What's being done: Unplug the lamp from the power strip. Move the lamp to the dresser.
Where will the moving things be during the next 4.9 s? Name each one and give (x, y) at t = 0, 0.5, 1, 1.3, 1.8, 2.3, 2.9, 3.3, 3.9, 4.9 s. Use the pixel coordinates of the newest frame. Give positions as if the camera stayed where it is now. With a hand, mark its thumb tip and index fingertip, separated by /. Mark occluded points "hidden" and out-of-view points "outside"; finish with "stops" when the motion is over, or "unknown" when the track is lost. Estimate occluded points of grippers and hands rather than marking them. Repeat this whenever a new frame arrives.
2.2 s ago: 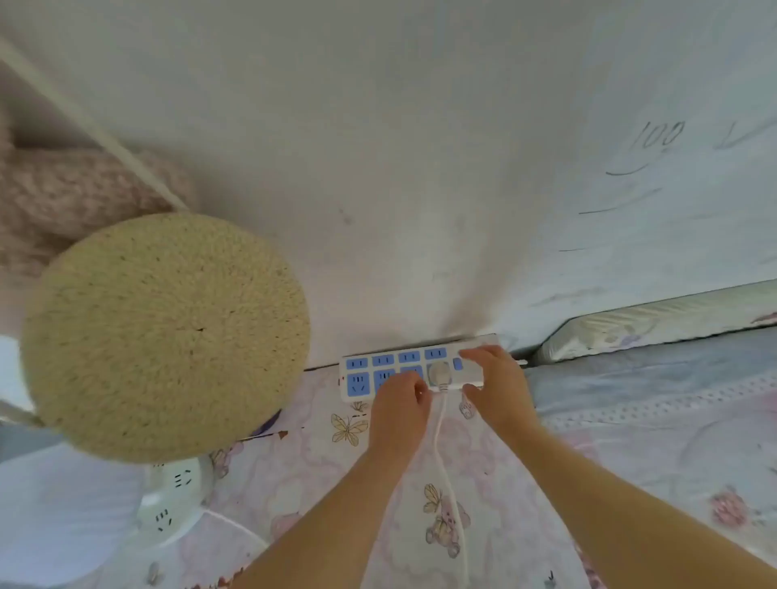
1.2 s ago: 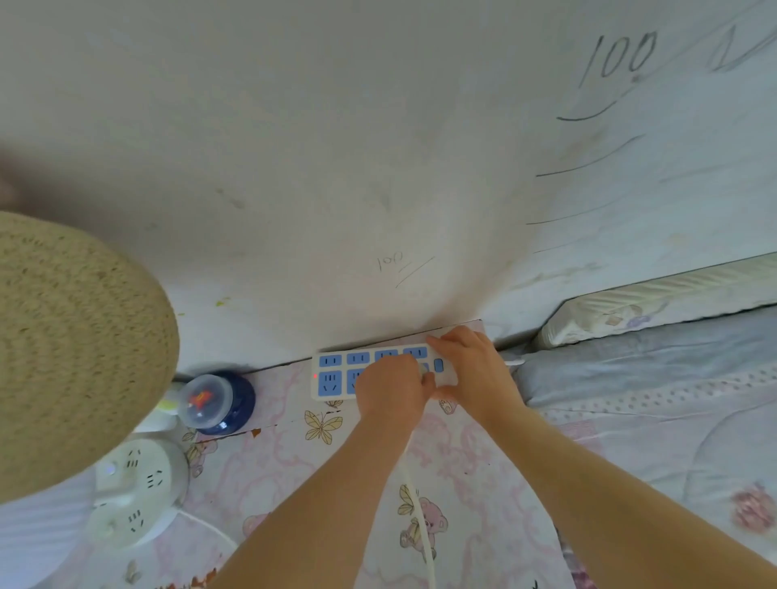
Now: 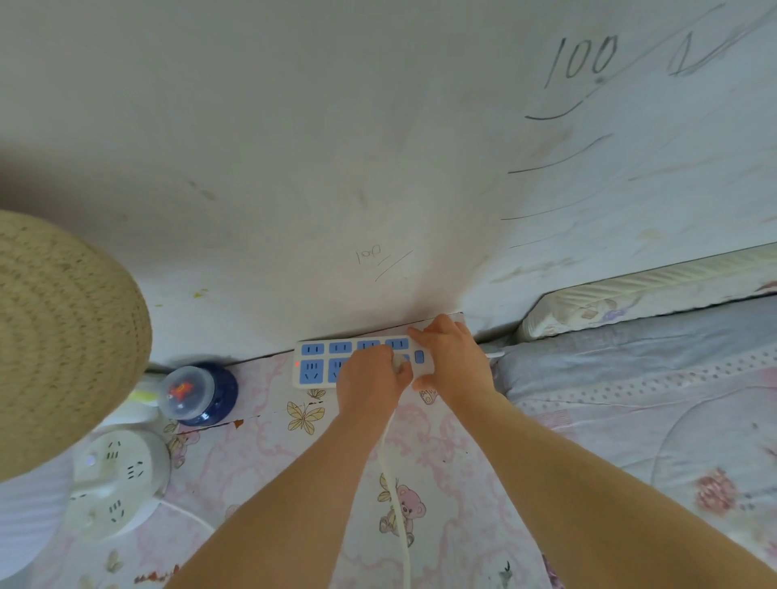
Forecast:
white table lamp with pleated shade: (61, 495) (61, 495) (61, 495) (61, 495) (61, 495) (61, 495) (61, 495) (61, 495) (47, 500) outside
white lamp plug with cord: (401, 361) (400, 361) (362, 371) (354, 401) (262, 489) outside outside outside outside outside
left hand: (402, 358)/(388, 378) (405, 356)/(390, 368) (370, 362)/(349, 392) (364, 392)/(342, 426) (272, 472)/(284, 517) (89, 588)/outside outside outside outside unknown
right hand: (415, 384)/(410, 329) (417, 383)/(410, 332) (418, 364)/(411, 328) (410, 406)/(395, 401) (331, 546)/(322, 535) outside outside outside outside outside

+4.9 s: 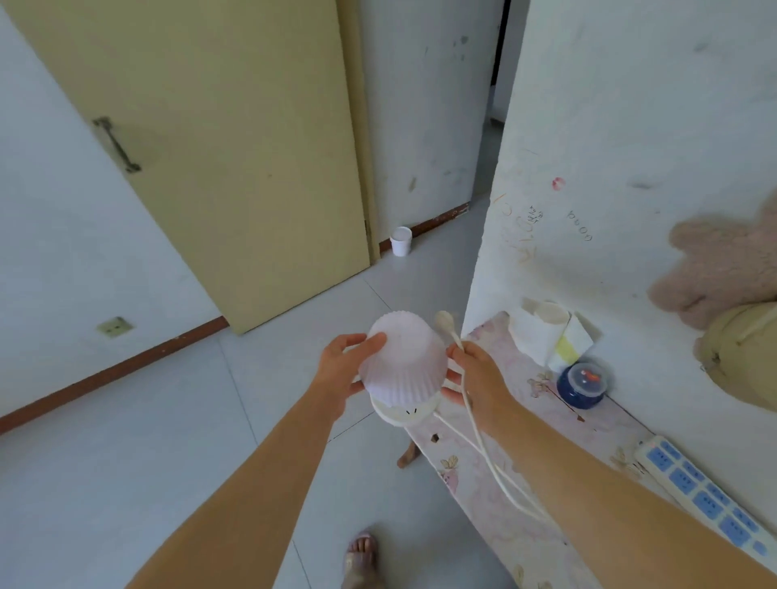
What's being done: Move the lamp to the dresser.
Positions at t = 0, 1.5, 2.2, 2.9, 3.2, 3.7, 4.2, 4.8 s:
white table lamp with pleated shade: (404, 368) outside outside outside outside outside outside outside
white lamp plug with cord: (446, 322) outside outside outside outside outside outside outside
left hand: (383, 336)/(370, 338) outside outside outside outside outside outside outside
right hand: (448, 351)/(443, 354) outside outside outside outside outside outside outside

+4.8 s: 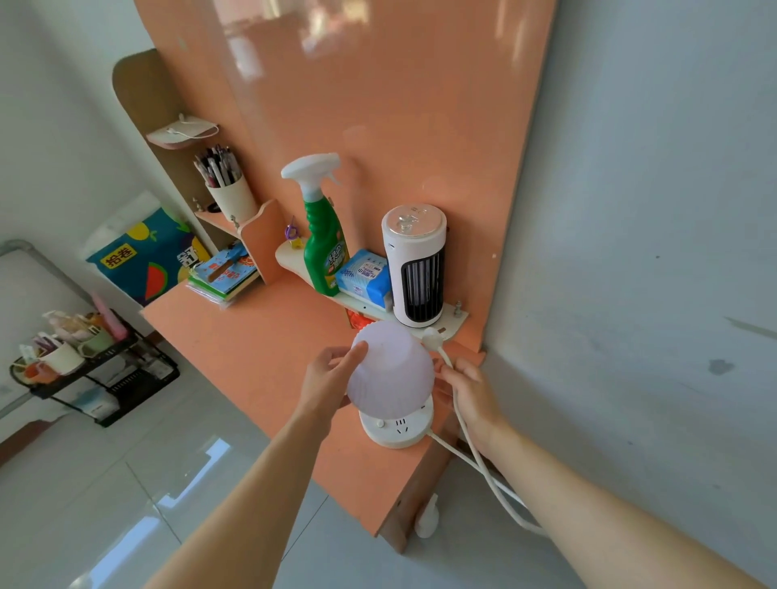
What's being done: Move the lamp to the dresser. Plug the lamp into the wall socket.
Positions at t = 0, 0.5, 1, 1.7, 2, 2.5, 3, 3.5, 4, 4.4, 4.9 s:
white lamp plug with cord: (432, 339) (467, 351) (495, 363) (622, 497) (623, 529) (564, 520) (541, 497) (554, 493) (555, 489) stops
left hand: (363, 342)/(357, 354) (337, 350)/(345, 346) (455, 376)/(456, 394) (629, 506)/(612, 506) (626, 526)/(616, 536) (566, 522)/(564, 523) (541, 500)/(537, 504) (552, 494)/(549, 500) (552, 487)/(551, 494) stops
right hand: (438, 369)/(427, 372) (478, 380)/(465, 381) (515, 407)/(501, 407) (654, 550)/(638, 531) (681, 577)/(656, 548) (605, 550)/(588, 531) (591, 534)/(584, 519) (585, 512)/(577, 490) stops

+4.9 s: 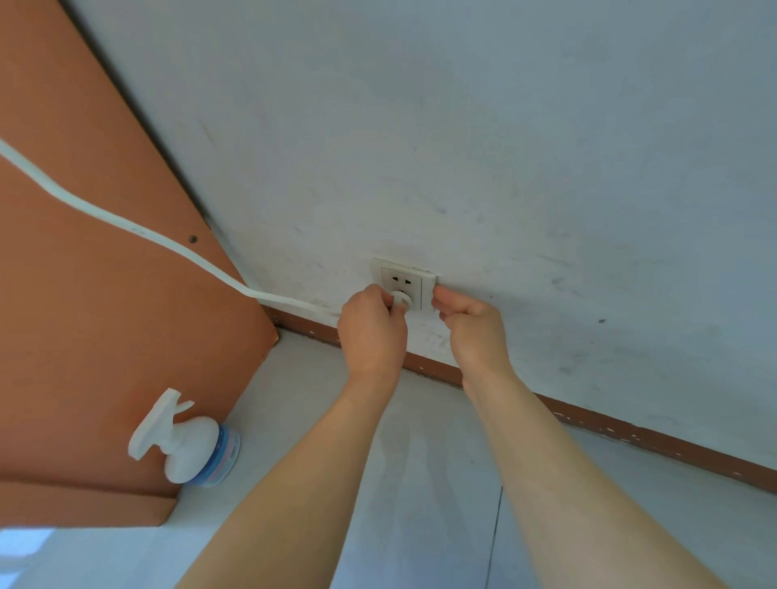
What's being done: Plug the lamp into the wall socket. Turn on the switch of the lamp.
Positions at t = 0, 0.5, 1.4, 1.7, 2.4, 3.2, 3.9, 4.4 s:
left hand: (394, 298)/(392, 309) (394, 295)/(391, 306) (373, 303)/(383, 305) (365, 335)/(375, 334) (82, 171)/(93, 139) unknown
right hand: (449, 317)/(434, 287) (457, 336)/(432, 290) (444, 323)/(428, 290) (444, 295)/(430, 282) (419, 196)/(354, 231) unknown

